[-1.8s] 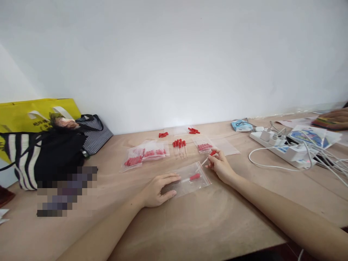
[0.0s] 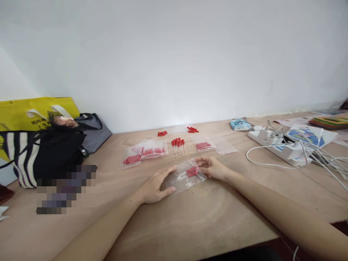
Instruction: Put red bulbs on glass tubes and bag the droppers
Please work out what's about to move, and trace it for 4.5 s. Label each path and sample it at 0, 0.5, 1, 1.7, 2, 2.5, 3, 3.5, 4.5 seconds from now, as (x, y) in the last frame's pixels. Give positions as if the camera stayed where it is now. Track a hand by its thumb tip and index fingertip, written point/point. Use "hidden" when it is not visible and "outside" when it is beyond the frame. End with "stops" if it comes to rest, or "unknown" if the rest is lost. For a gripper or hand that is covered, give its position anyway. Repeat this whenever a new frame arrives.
glass dropper with red bulb: (184, 146) (184, 146) (183, 146) (208, 154) (198, 160) (188, 170) hidden hidden hidden
glass dropper with red bulb: (182, 146) (182, 146) (182, 146) (182, 146) (182, 146) (182, 146) (182, 146) (181, 145) (205, 154)
left hand: (174, 189)/(177, 169) (173, 189)/(171, 183) (173, 190)/(178, 177) (173, 189)/(178, 174) (173, 189)/(177, 169) (174, 188)/(177, 169) (174, 189)/(179, 174) stops
right hand: (195, 171)/(192, 165) (198, 167)/(196, 166) (180, 143)/(182, 142) (209, 151)/(213, 144) (203, 153)/(205, 152) (192, 164)/(191, 165) (191, 149)/(190, 149) (178, 140)/(179, 140) (211, 146)/(213, 149)

